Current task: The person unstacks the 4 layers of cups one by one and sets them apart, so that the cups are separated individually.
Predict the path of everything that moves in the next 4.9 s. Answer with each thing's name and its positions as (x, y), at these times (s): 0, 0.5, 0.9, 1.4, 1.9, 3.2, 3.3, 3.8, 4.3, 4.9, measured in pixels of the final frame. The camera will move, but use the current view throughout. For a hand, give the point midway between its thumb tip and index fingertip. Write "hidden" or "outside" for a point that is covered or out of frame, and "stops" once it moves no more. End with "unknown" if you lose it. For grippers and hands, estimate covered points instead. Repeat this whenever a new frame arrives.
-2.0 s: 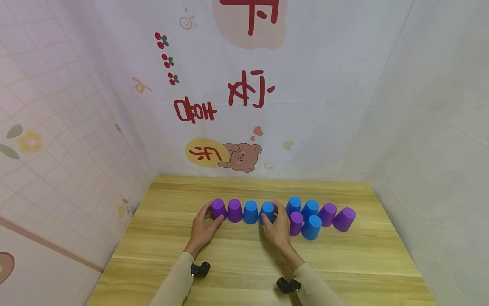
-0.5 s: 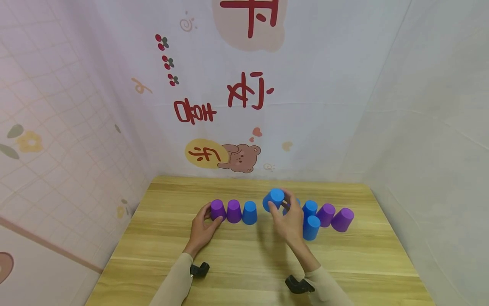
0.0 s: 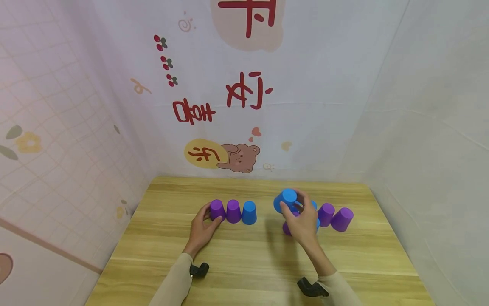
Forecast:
blue plastic cup: (286, 200) (303, 202) (318, 204) (333, 210) (338, 215) (330, 230) stops
right hand: (287, 199) (306, 200) (321, 203) (338, 209) (342, 213) (335, 229) stops

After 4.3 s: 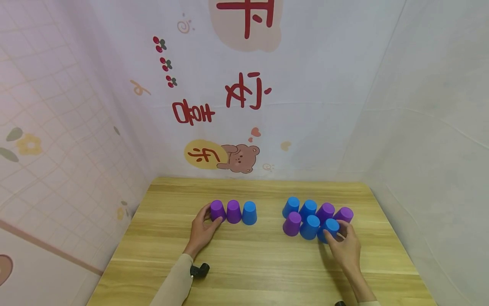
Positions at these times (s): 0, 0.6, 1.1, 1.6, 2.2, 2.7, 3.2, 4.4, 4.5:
right hand: (333, 229) (332, 228) (332, 224) (335, 218) (317, 211) (297, 206) (276, 204) (248, 204) (247, 204)

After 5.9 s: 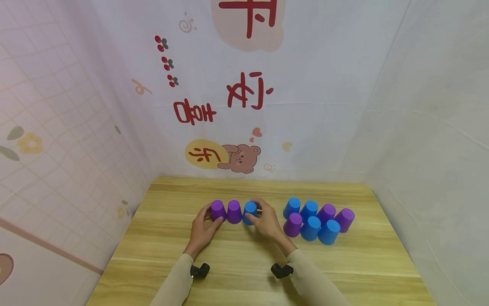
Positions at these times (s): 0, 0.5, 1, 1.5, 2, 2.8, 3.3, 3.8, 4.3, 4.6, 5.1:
blue plastic cup: (250, 212) (251, 210) (255, 202) (259, 202) (274, 203) (305, 207) (324, 212) (346, 217) (358, 221) (360, 223) (357, 230)
right hand: (248, 209) (249, 206) (253, 198) (258, 199) (274, 200) (306, 205) (328, 209) (351, 214) (364, 217) (365, 220) (362, 227)

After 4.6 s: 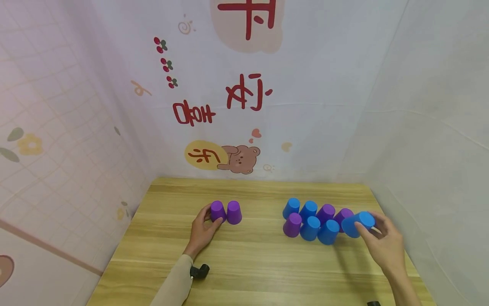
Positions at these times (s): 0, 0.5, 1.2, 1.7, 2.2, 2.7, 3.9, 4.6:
blue plastic cup: (359, 224) (356, 231) (349, 236) stops
right hand: (364, 220) (361, 227) (354, 232) (353, 232) (352, 232) (353, 230) (354, 215) (329, 201)

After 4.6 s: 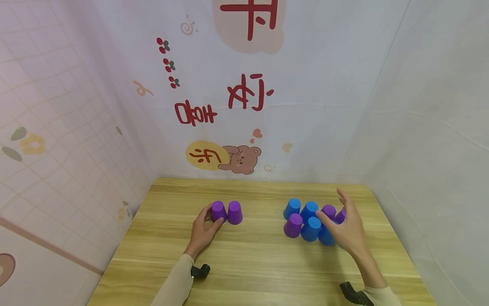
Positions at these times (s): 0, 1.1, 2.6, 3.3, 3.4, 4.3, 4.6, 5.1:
purple plastic cup: (235, 212) (235, 212) (235, 212) (236, 211) (236, 211) (244, 207) (248, 203) (255, 201)
right hand: (330, 201) (274, 200) (234, 206) (233, 208) (233, 208) (241, 204) (246, 200) (253, 198)

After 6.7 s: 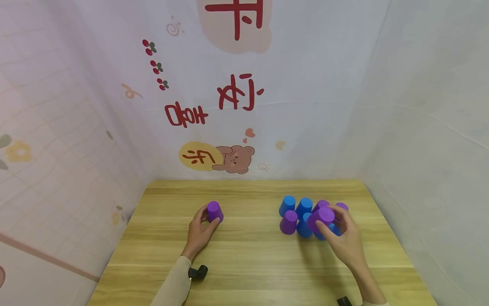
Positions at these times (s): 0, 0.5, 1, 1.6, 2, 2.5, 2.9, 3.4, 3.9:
purple plastic cup: (321, 219) (341, 232) (351, 241) (353, 245) (350, 247) stops
purple plastic cup: (215, 212) (215, 212) (214, 212) (215, 212) (215, 212) (215, 213) (216, 212) (224, 209) (241, 212)
left hand: (213, 214) (213, 214) (213, 214) (213, 214) (213, 214) (213, 214) (214, 214) (223, 210) (241, 213)
right hand: (323, 217) (343, 231) (354, 238) (356, 241) (353, 244) stops

